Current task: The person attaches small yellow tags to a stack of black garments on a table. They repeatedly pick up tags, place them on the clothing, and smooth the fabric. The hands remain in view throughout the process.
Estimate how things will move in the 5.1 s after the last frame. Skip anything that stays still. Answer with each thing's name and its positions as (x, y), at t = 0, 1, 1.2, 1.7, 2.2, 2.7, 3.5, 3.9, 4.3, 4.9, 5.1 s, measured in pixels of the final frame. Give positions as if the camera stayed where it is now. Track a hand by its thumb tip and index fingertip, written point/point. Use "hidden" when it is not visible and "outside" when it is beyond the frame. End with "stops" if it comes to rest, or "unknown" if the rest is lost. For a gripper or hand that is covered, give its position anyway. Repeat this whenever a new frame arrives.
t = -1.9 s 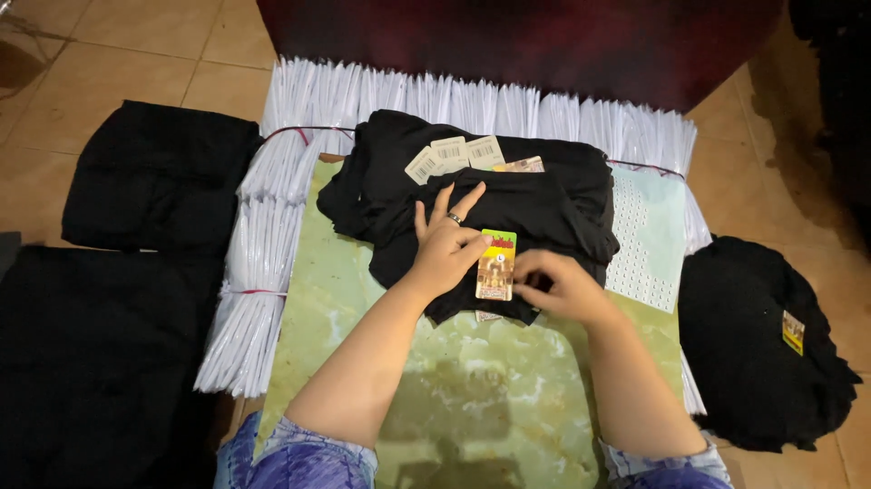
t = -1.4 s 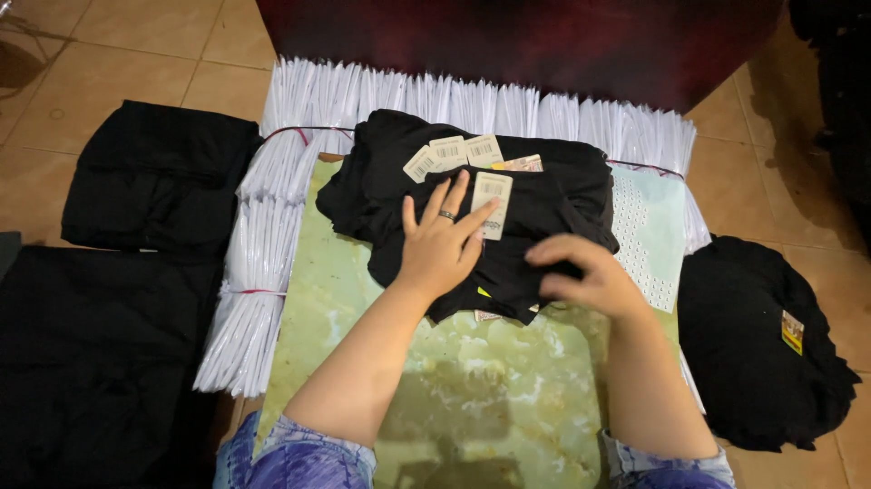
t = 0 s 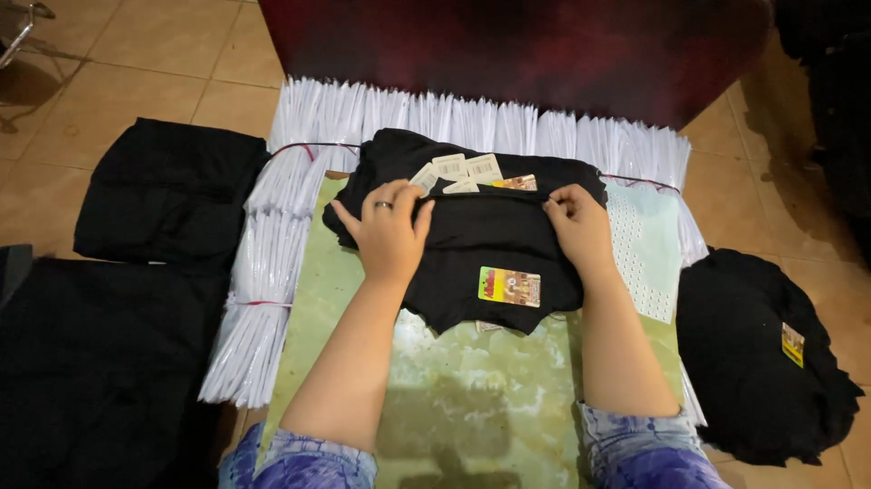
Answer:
yellow picture tag with barcode back: (509, 287) (485, 309) (498, 287) (504, 274) (518, 269) (513, 270) (519, 271) (516, 270) (520, 268) (508, 264) (508, 263)
black garment: (493, 208) (518, 206) stops
left hand: (428, 202)/(420, 195) (483, 255)/(481, 249) (486, 252)/(478, 268) (488, 254)/(482, 259) (486, 246)/(481, 267) (486, 244)/(489, 258) (488, 252)/(486, 264) (486, 251)/(486, 263) (490, 255)/(484, 267) (495, 257)/(491, 266) (495, 258)/(491, 267)
right hand: (548, 206)/(552, 201) (509, 302)/(519, 286) (522, 278)/(522, 277) (543, 272)/(541, 268) (637, 255)/(638, 245) (634, 257)/(634, 250) (634, 255)/(635, 249) (633, 252)/(634, 244) (651, 232)/(649, 231) (514, 271)/(511, 270) (513, 270)/(511, 269)

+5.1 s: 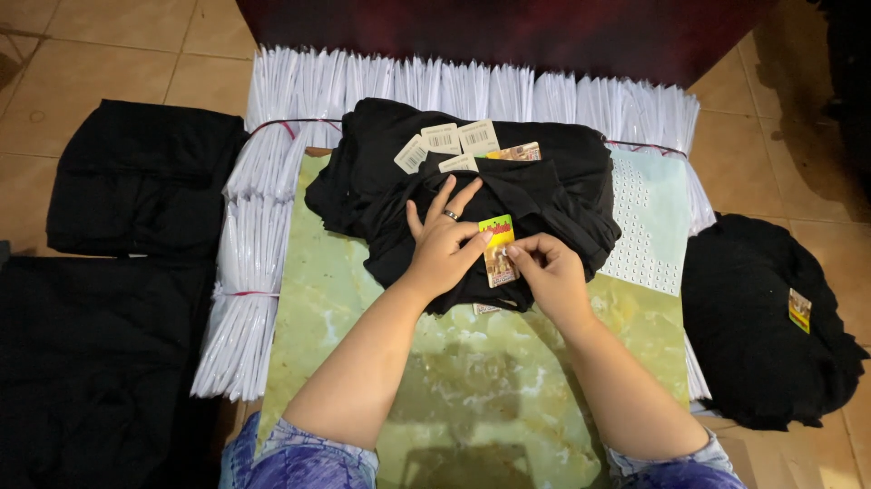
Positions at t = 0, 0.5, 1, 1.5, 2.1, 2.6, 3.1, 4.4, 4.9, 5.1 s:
yellow picture tag with barcode back: (499, 250) (499, 249) (500, 249) (498, 251) (498, 249) (491, 242) hidden (465, 146) stops
black garment: (486, 258) (486, 258) (486, 258) (486, 258) (486, 258) (488, 261) (495, 244) (475, 179) (488, 173) (490, 173)
left hand: (490, 236)/(487, 246) (489, 235)/(483, 248) (488, 234)/(483, 250) (489, 236)/(481, 250) (488, 234)/(480, 250) (473, 228)/(471, 238) (454, 230)/(473, 216) (400, 172)/(393, 176) (491, 230)/(514, 206) (478, 228)/(487, 185)
right hand: (510, 249)/(508, 248) (509, 249)/(509, 246) (508, 249)/(509, 248) (500, 252)/(504, 248) (504, 253)/(520, 232) (530, 287)/(521, 267) (550, 276)/(544, 264) (554, 154)/(549, 163) (530, 167)/(547, 175) (534, 161)/(549, 159)

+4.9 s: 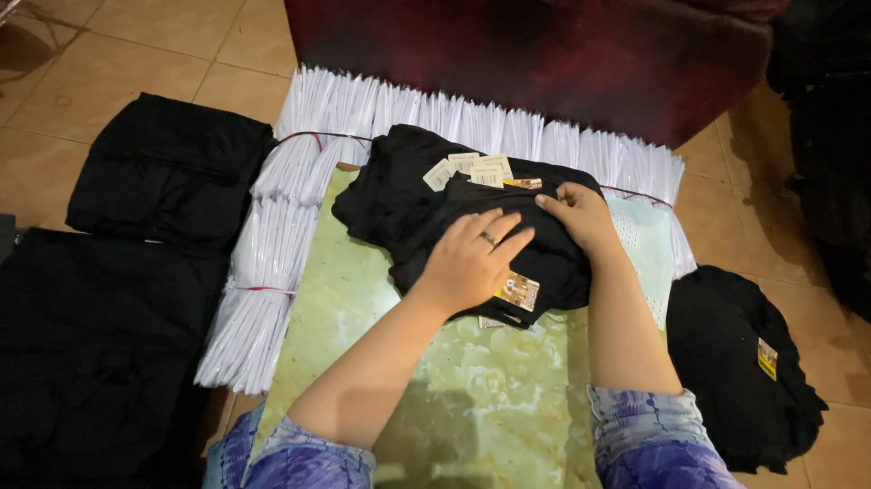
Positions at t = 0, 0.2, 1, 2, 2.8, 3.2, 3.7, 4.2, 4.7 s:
yellow picture tag with barcode back: (512, 288) (512, 288) (527, 307) (556, 258) (548, 255) (548, 254) (545, 255) (539, 255) (534, 251)
black garment: (501, 202) (504, 202) (519, 205) stops
left hand: (508, 250)/(532, 230) (491, 250)/(504, 211) (488, 246)/(478, 247) (494, 252)/(488, 258) (496, 251)/(488, 257) (496, 251)/(488, 257) (494, 252)/(488, 259) (499, 254)/(493, 256) (501, 253)/(496, 258)
right hand: (539, 202)/(553, 211) (543, 197)/(555, 197) (517, 305)/(517, 304) (651, 258)/(653, 254) (644, 261)/(640, 252) (645, 260)/(645, 250) (642, 255)/(641, 254) (594, 256)/(592, 257) (516, 267)/(516, 265)

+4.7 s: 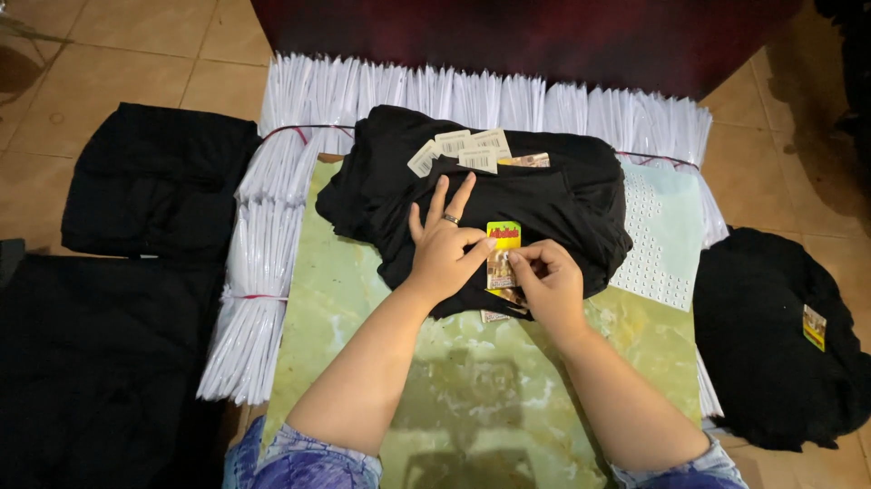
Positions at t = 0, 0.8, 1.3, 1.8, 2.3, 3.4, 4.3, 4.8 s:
yellow picture tag with barcode back: (504, 255) (505, 252) (508, 250) (508, 251) (510, 253) (509, 256) (495, 165) (461, 158)
black garment: (493, 258) (493, 258) (493, 258) (493, 258) (493, 258) (493, 258) (500, 225) (496, 215)
left hand: (494, 241)/(490, 246) (496, 239)/(491, 243) (497, 240)/(495, 244) (498, 241)/(495, 246) (498, 243)/(496, 246) (497, 243)/(493, 246) (455, 287)/(474, 228) (442, 198)/(441, 189)
right hand: (511, 255)/(512, 252) (510, 259)/(513, 254) (513, 254)/(517, 248) (513, 254)/(549, 235) (513, 253)/(535, 233) (536, 251)/(535, 234) (501, 171)/(513, 160) (560, 228)/(559, 220)

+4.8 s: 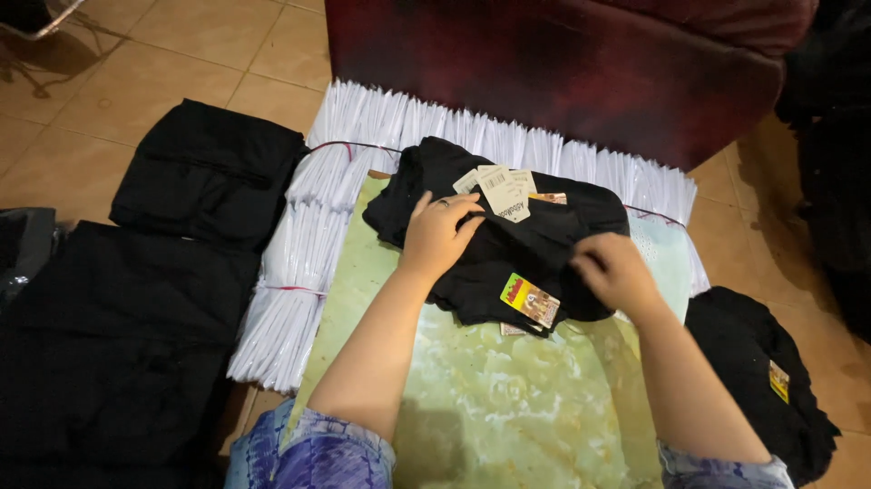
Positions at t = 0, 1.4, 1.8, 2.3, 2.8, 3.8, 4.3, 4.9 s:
yellow picture tag with barcode back: (529, 300) (537, 301) (539, 277) stops
black garment: (524, 240) (553, 220) stops
left hand: (481, 220)/(480, 212) (514, 263)/(522, 248) (524, 259)/(510, 264) (521, 263)/(505, 276) (521, 262)/(507, 276) (520, 262)/(506, 276) (520, 264)/(505, 277) (526, 268)/(512, 280)
right hand: (576, 259)/(576, 252) (538, 297)/(536, 297) (537, 283)/(537, 280) (568, 286)/(558, 281) (655, 274)/(658, 267) (660, 272)/(661, 263) (659, 273)/(657, 267) (546, 288)/(544, 287)

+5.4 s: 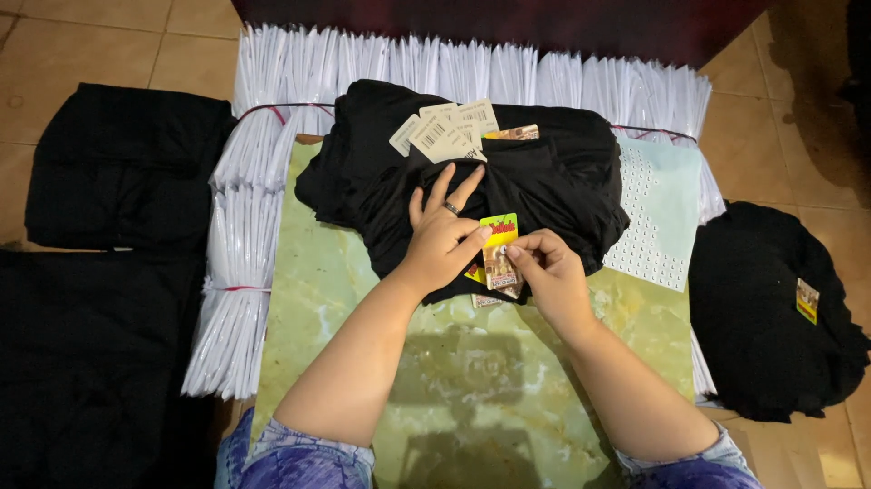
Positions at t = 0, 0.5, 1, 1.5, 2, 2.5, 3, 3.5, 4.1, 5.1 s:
yellow picture tag with barcode back: (501, 251) (502, 249) (501, 248) (501, 249) (504, 251) (506, 255) (504, 254) (520, 189) (487, 131) (478, 117)
black garment: (486, 247) (486, 247) (486, 247) (486, 247) (486, 247) (486, 247) (486, 247) (495, 227) (496, 204) (476, 173)
left hand: (490, 232)/(478, 248) (490, 230)/(478, 249) (490, 231)/(478, 248) (491, 231)/(479, 250) (491, 233)/(479, 250) (494, 237)/(481, 252) (493, 235)/(482, 250) (460, 216)/(470, 220) (450, 217)/(474, 196) (427, 169)/(424, 160)
right hand: (508, 248)/(509, 248) (507, 247)/(508, 247) (506, 249)/(508, 249) (503, 249)/(506, 248) (525, 240)/(539, 221) (510, 250)/(530, 223) (522, 246)/(530, 219) (550, 187)/(555, 180) (520, 146)/(531, 138) (529, 151)/(544, 161)

